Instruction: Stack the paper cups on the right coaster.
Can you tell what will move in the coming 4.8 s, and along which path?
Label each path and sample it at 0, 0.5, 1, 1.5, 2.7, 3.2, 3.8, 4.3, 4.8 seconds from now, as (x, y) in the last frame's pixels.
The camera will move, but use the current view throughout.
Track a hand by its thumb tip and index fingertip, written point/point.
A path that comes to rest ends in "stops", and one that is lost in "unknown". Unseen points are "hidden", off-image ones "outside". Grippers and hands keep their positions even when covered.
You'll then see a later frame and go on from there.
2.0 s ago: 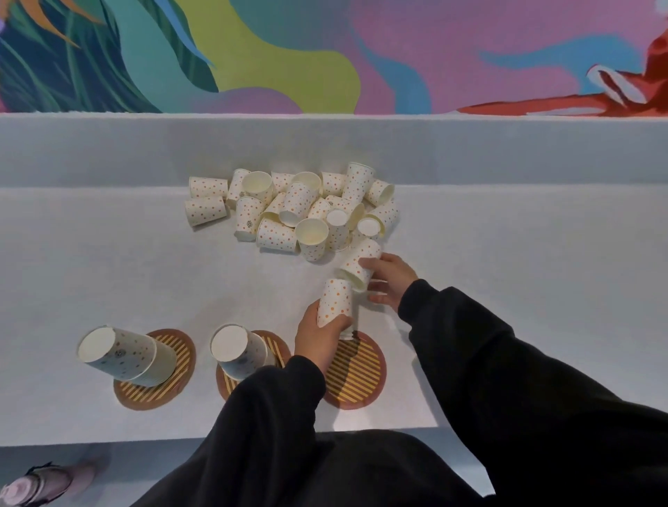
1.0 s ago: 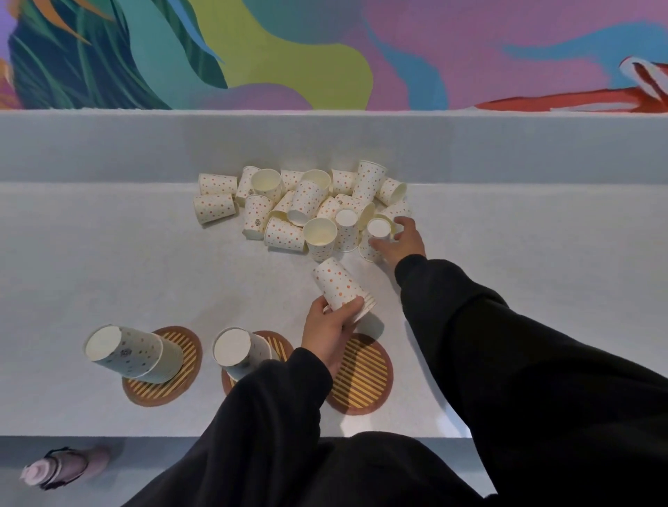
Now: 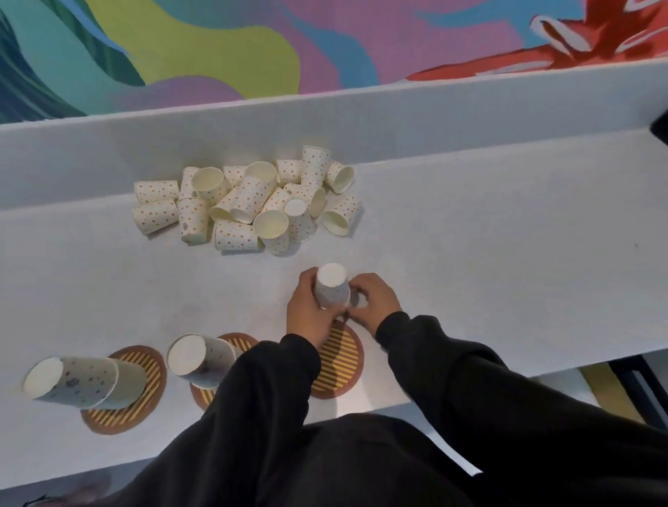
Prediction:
dotted paper cup: (332, 285) (321, 289) (327, 345) stops
dotted paper cup: (236, 236) (236, 236) (236, 236) (236, 236) (236, 236) (245, 251) (245, 241) (251, 235) hidden
dotted paper cup: (272, 230) (272, 230) (272, 230) (272, 230) (271, 228) (272, 226) (287, 239) (285, 228) (248, 215)
left hand: (345, 303)/(320, 269) (335, 312)/(311, 281) (338, 366)/(325, 327) (337, 370)/(320, 326) (207, 220)/(231, 208) (227, 268)/(226, 236) (250, 243)/(238, 229) (269, 239)/(269, 220) (245, 226)/(246, 220)
right hand: (339, 309)/(345, 291) (340, 310)/(343, 290) (338, 364)/(339, 330) (342, 364)/(339, 335) (279, 253)/(285, 232) (255, 238)/(280, 218) (288, 257)/(301, 230) (289, 246)/(284, 215) (300, 214)/(309, 190)

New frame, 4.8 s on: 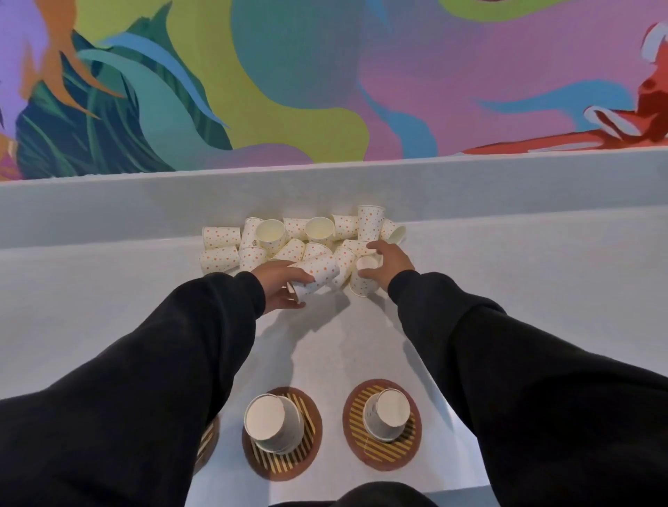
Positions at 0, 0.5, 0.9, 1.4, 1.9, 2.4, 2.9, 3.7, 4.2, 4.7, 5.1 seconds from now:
dotted paper cup: (365, 274) (362, 255) (348, 263) (321, 276) (354, 278) hidden hidden hidden hidden hidden hidden
dotted paper cup: hidden hidden hidden (387, 264) (403, 256) (422, 267) (407, 364) (390, 409) stops
dotted paper cup: (343, 262) (343, 262) (343, 262) (343, 262) (343, 262) (343, 262) (343, 262) (343, 262) (343, 262) (343, 262) (328, 302)
left hand: (313, 283)/(312, 276) (317, 277)/(311, 269) (341, 264)/(336, 266) (312, 281)/(306, 282) (351, 283)/(336, 283) (422, 286)/(397, 276) (422, 412)/(404, 361) (400, 436)/(379, 387) (380, 438)/(374, 385) (322, 275)/(337, 255) (306, 268)/(304, 249)
right hand: (361, 273)/(368, 249) (375, 242)/(376, 245) (392, 236)/(383, 253) (375, 254)/(391, 272) (396, 266)/(393, 264) (421, 282)/(413, 273) (415, 393)/(413, 348) (398, 432)/(393, 390) (413, 416)/(398, 390) (346, 301)/(337, 279) (336, 303)/(327, 288)

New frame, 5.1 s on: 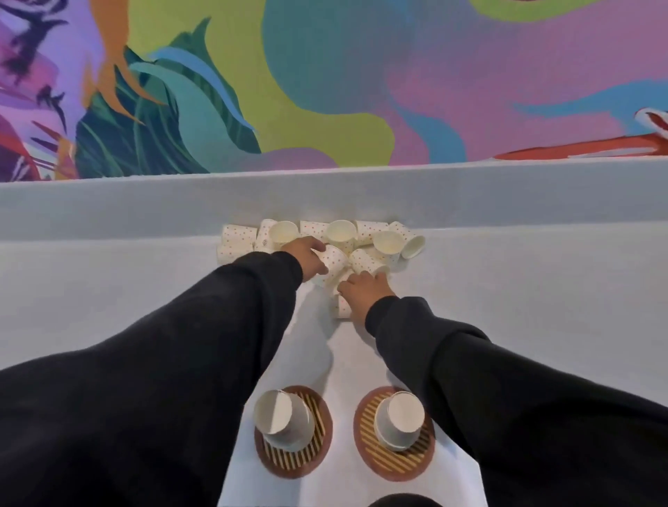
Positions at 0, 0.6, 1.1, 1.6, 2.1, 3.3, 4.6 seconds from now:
dotted paper cup: (331, 261) (338, 272) (345, 274) (352, 283) (387, 290) (403, 396) (397, 410)
dotted paper cup: (347, 305) (371, 312) (376, 315) (393, 317) (398, 341) hidden hidden
left hand: (325, 270)/(324, 251) (336, 285)/(322, 265) (335, 289)/(328, 264) (341, 270)/(351, 259) (401, 292)/(388, 271) (419, 441)/(408, 378) (366, 251)/(360, 244)
right hand: (354, 306)/(346, 291) (371, 319)/(374, 306) (378, 321)/(381, 302) (390, 325)/(390, 290) (400, 333)/(392, 283) (410, 437)/(392, 381) (407, 266)/(404, 244)

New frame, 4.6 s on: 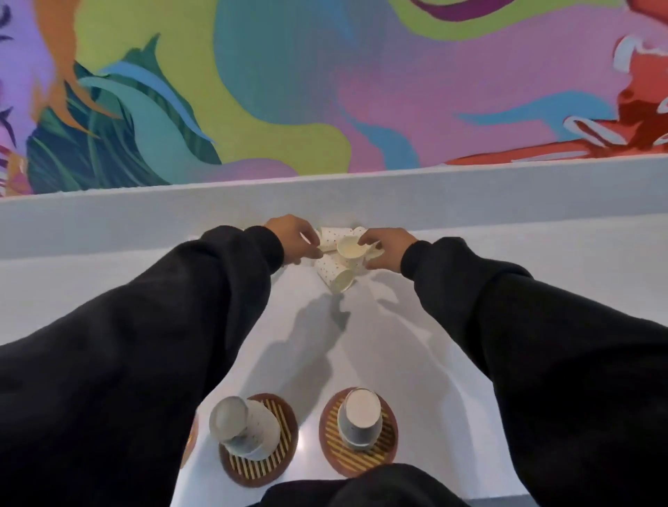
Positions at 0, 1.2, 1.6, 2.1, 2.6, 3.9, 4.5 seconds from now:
dotted paper cup: (335, 273) (317, 270) (304, 244) (324, 250) (314, 239) (344, 227) (350, 299)
dotted paper cup: (352, 251) (354, 267) (342, 253) hidden hidden hidden hidden
left hand: (321, 254)/(316, 248) (330, 267)/(318, 274) (320, 239)/(317, 245) (340, 245)/(339, 251) (325, 243)/(320, 240) (357, 237)/(348, 228) (361, 330)/(356, 277)
right hand: (366, 268)/(362, 247) (349, 266)/(356, 249) (348, 250)/(351, 256) (333, 245)/(346, 247) (371, 244)/(377, 256) (366, 244)/(363, 243) (373, 333)/(370, 308)

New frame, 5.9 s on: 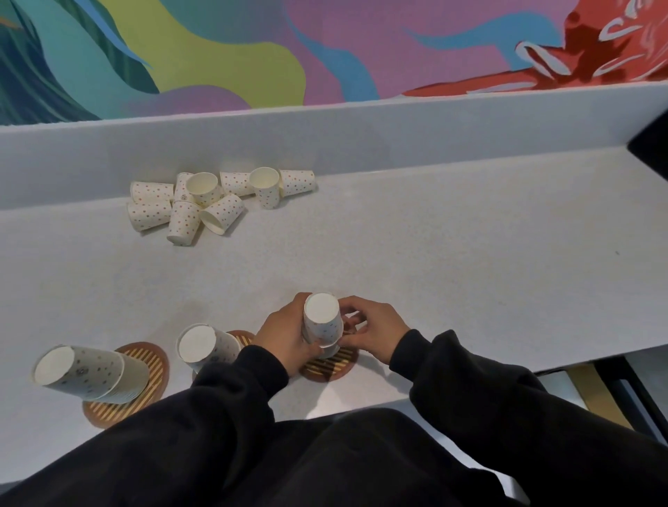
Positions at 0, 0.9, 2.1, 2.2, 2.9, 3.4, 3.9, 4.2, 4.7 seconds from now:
dotted paper cup: (222, 213) (222, 213) (237, 216) (237, 220) (244, 193) (251, 197) (260, 191) (261, 191) (260, 173)
dotted paper cup: (265, 186) (265, 186) (263, 195) (263, 203) (281, 196) hidden hidden hidden hidden
dotted paper cup: (204, 189) (204, 189) (204, 189) (204, 189) (204, 189) (204, 189) (206, 186) (207, 194) (216, 178)
left hand: (333, 346)/(319, 297) (275, 290)/(293, 217) (230, 218)/(228, 203) (234, 222)/(228, 209) (244, 184)/(244, 185) (247, 182)/(252, 193) (206, 196)/(195, 178) (209, 195)/(207, 194) (219, 194)/(216, 162)
right hand: (336, 340)/(333, 308) (353, 299)/(344, 274) (269, 193)/(267, 197) (267, 195)/(269, 201) (278, 192)/(283, 194) (257, 189)/(259, 191) (271, 188)/(276, 189) (271, 187)/(277, 189) (273, 175)/(273, 172)

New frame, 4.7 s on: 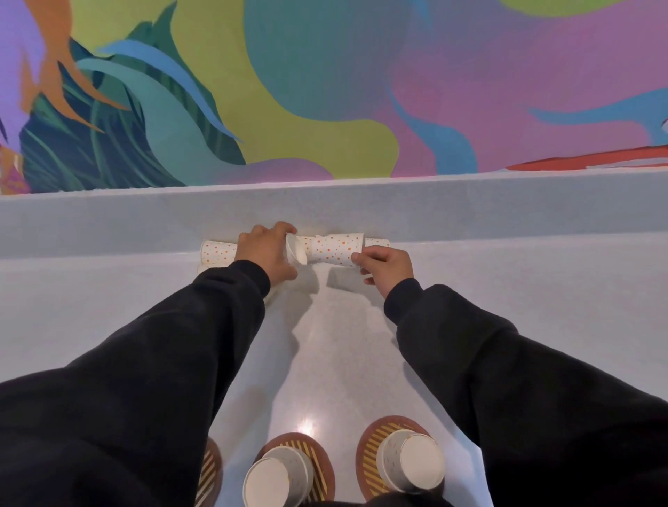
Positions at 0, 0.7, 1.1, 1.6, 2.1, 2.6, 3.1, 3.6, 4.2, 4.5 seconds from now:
dotted paper cup: (289, 250) (322, 263) (327, 246) (376, 291) (448, 475) (422, 486) (424, 485) (425, 478) (436, 506) (436, 506)
left hand: (292, 272)/(292, 235) (326, 288)/(326, 249) (316, 250)/(309, 236) (388, 332)/(378, 281) outside/(433, 415) (425, 506)/(405, 432) outside/(403, 433) outside/(392, 447) outside/(421, 446) outside/(393, 415)
right hand: (354, 257)/(355, 255) (335, 279)/(335, 275) (347, 261)/(345, 263) (402, 320)/(389, 311) (462, 480)/(457, 433) (436, 481)/(429, 445) (419, 501)/(420, 433) (414, 499)/(414, 457) (467, 448)/(451, 417) (458, 407)/(440, 384)

